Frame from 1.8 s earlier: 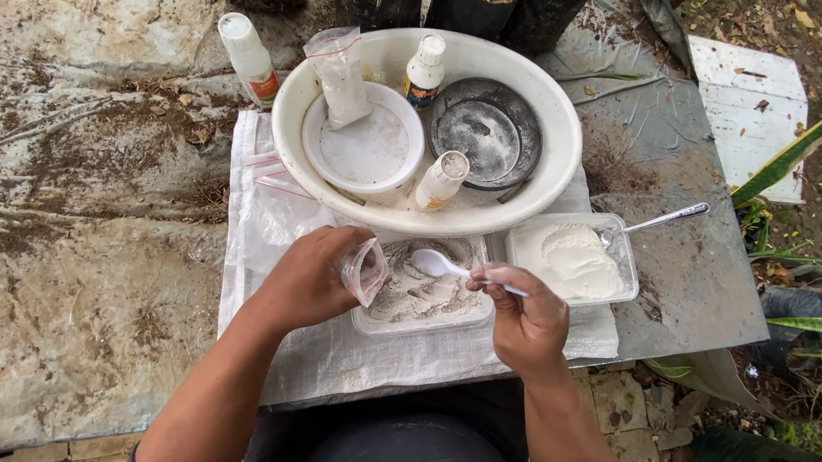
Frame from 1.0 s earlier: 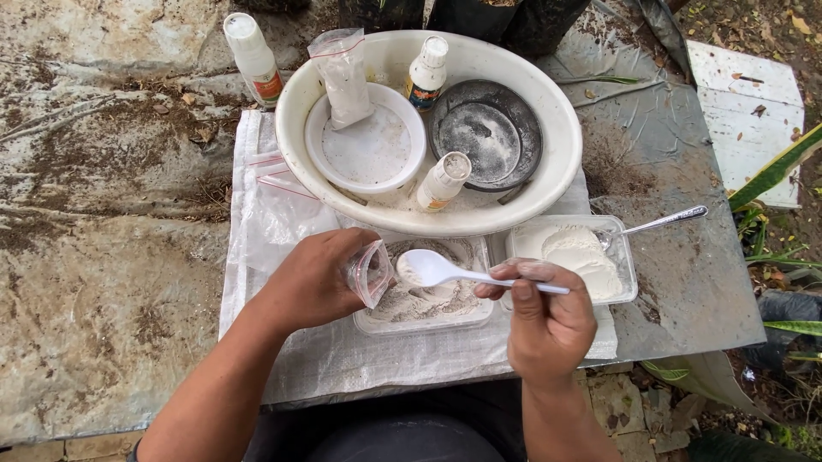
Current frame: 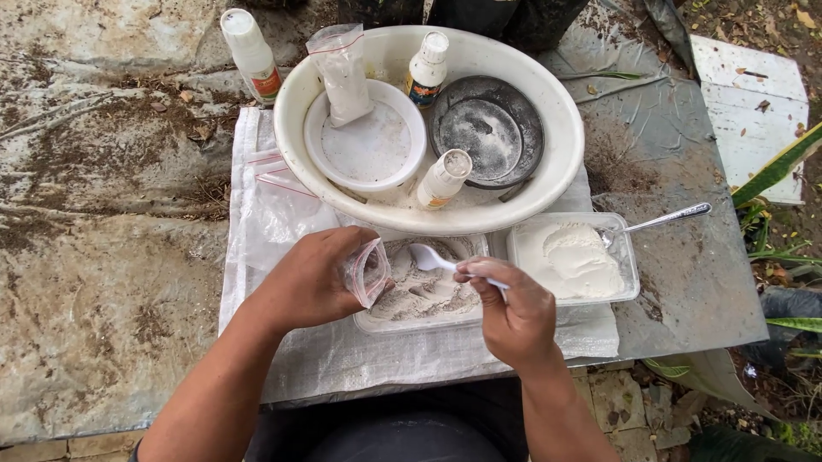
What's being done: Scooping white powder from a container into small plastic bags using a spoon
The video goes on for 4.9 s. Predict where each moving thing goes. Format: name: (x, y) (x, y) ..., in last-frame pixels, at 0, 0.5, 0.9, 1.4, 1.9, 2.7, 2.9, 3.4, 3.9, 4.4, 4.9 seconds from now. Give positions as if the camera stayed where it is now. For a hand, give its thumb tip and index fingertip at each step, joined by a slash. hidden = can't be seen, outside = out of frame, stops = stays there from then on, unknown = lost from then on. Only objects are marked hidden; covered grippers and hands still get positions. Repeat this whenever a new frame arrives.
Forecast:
white plastic spoon: (453, 267) (444, 271) (449, 268) (462, 274) (460, 270) (459, 276) (465, 275) (470, 270) (410, 283) (438, 280) (453, 273)
right hand: (473, 277)/(471, 275) (467, 283)/(462, 279) (472, 277)/(468, 273) (512, 288)/(517, 275) (496, 285)/(492, 280) (487, 287)/(481, 283) (494, 285)/(490, 284) (501, 273)/(496, 272) (442, 307)/(436, 302) (470, 290)/(467, 283) (477, 281)/(474, 278)

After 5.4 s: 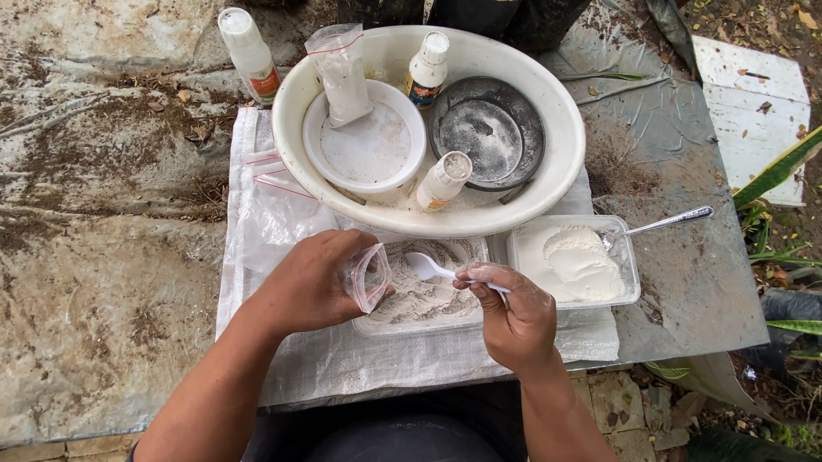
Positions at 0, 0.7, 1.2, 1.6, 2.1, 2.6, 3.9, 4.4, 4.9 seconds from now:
white plastic spoon: (450, 275) (408, 290) (453, 263) (441, 269) (446, 267) (465, 269) (427, 275) (458, 276) (444, 290)
right hand: (473, 281)/(472, 277) (454, 320)/(444, 326) (473, 275)/(468, 273) (466, 279)/(461, 276) (469, 276)/(466, 274) (513, 281)/(517, 270) (450, 287)/(446, 284) (488, 294)/(482, 293) (478, 304)/(472, 301)

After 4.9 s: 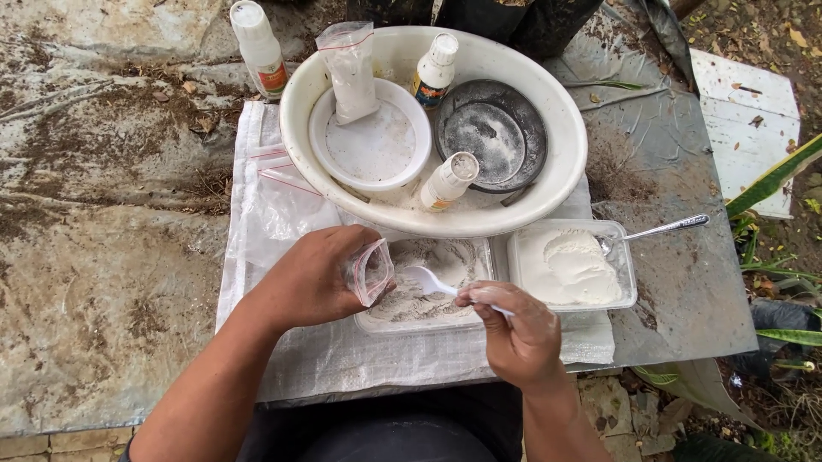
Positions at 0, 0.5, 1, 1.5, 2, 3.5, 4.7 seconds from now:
white plastic spoon: (450, 290) (462, 273) (478, 275) (434, 285) (459, 267) (451, 275) (460, 271)
right hand: (483, 304)/(477, 301) (492, 286)/(485, 281) (527, 284)/(532, 272) (483, 314)/(473, 310) (481, 280)/(477, 275) (485, 296)/(481, 284) (488, 281)/(484, 279)

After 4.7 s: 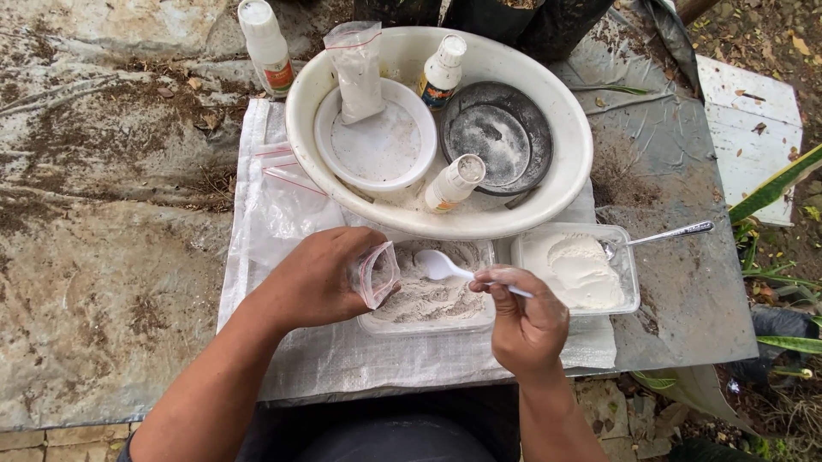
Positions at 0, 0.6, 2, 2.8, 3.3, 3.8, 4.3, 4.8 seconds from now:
white plastic spoon: (465, 273) (406, 291) (475, 272) (451, 290) (436, 281) (437, 273) (466, 272) (454, 281)
small clear zip bag with red seal: (374, 273) (374, 275) (374, 274) (370, 274) (350, 252) (360, 260) (361, 263) (364, 266)
left hand: (388, 296)/(389, 246) (383, 294)/(393, 255) (390, 296)/(389, 248) (389, 297)/(389, 257) (382, 272)/(376, 232) (385, 279)/(380, 240) (384, 283)/(384, 244) (374, 289)/(383, 247)
right hand: (493, 283)/(489, 282) (447, 330)/(438, 329) (503, 280)/(497, 277) (494, 326)/(489, 318) (461, 297)/(457, 283) (460, 280)/(457, 276) (508, 285)/(507, 275) (497, 306)/(491, 299)

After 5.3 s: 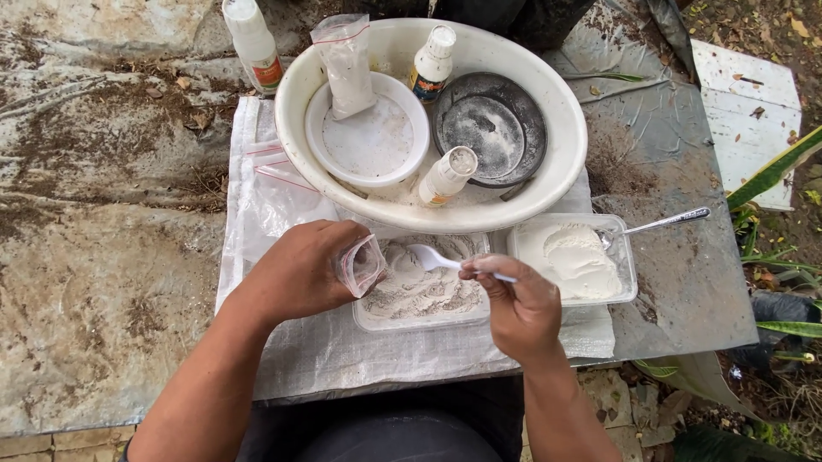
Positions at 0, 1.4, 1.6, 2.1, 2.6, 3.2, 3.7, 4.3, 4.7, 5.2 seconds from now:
white plastic spoon: (455, 264) (424, 282) (445, 276) (448, 269) (450, 264) (419, 278) (486, 261) (456, 270) stops
right hand: (482, 274)/(478, 272) (466, 309)/(459, 304) (473, 289)/(469, 283) (470, 279)/(467, 277) (477, 273)/(474, 271) (459, 303)/(450, 298) (512, 277)/(504, 274) (480, 284)/(475, 284) (480, 275)/(477, 274) (501, 285)/(501, 274)

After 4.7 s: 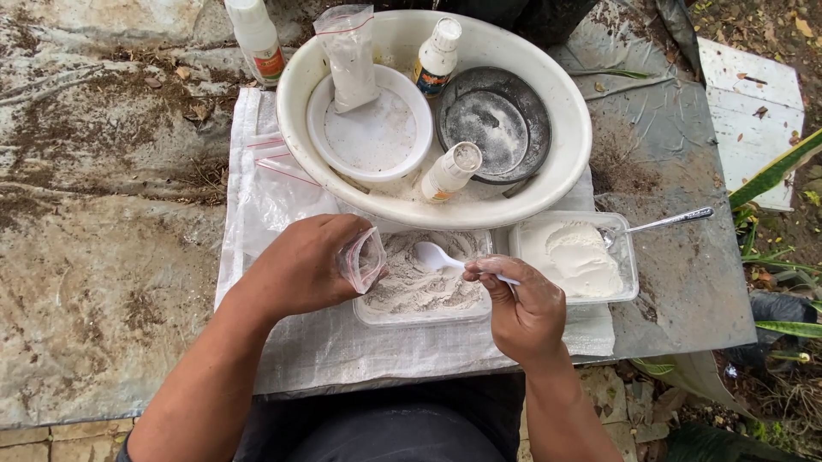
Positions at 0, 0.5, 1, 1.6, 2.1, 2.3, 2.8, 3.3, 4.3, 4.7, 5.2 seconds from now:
white plastic spoon: (459, 264) (458, 268) (452, 270) (445, 265) (445, 263) (461, 260) (413, 276) (442, 266) (470, 268) (458, 270) (440, 256)
right hand: (484, 272)/(481, 270) (506, 282)/(506, 271) (482, 294)/(479, 284) (477, 278)/(472, 270) (475, 276)/(469, 267) (497, 269)/(494, 266) (452, 308)/(443, 307) (468, 281)/(464, 273) (514, 282)/(508, 277) (492, 295)/(488, 291) (464, 264)/(458, 262)

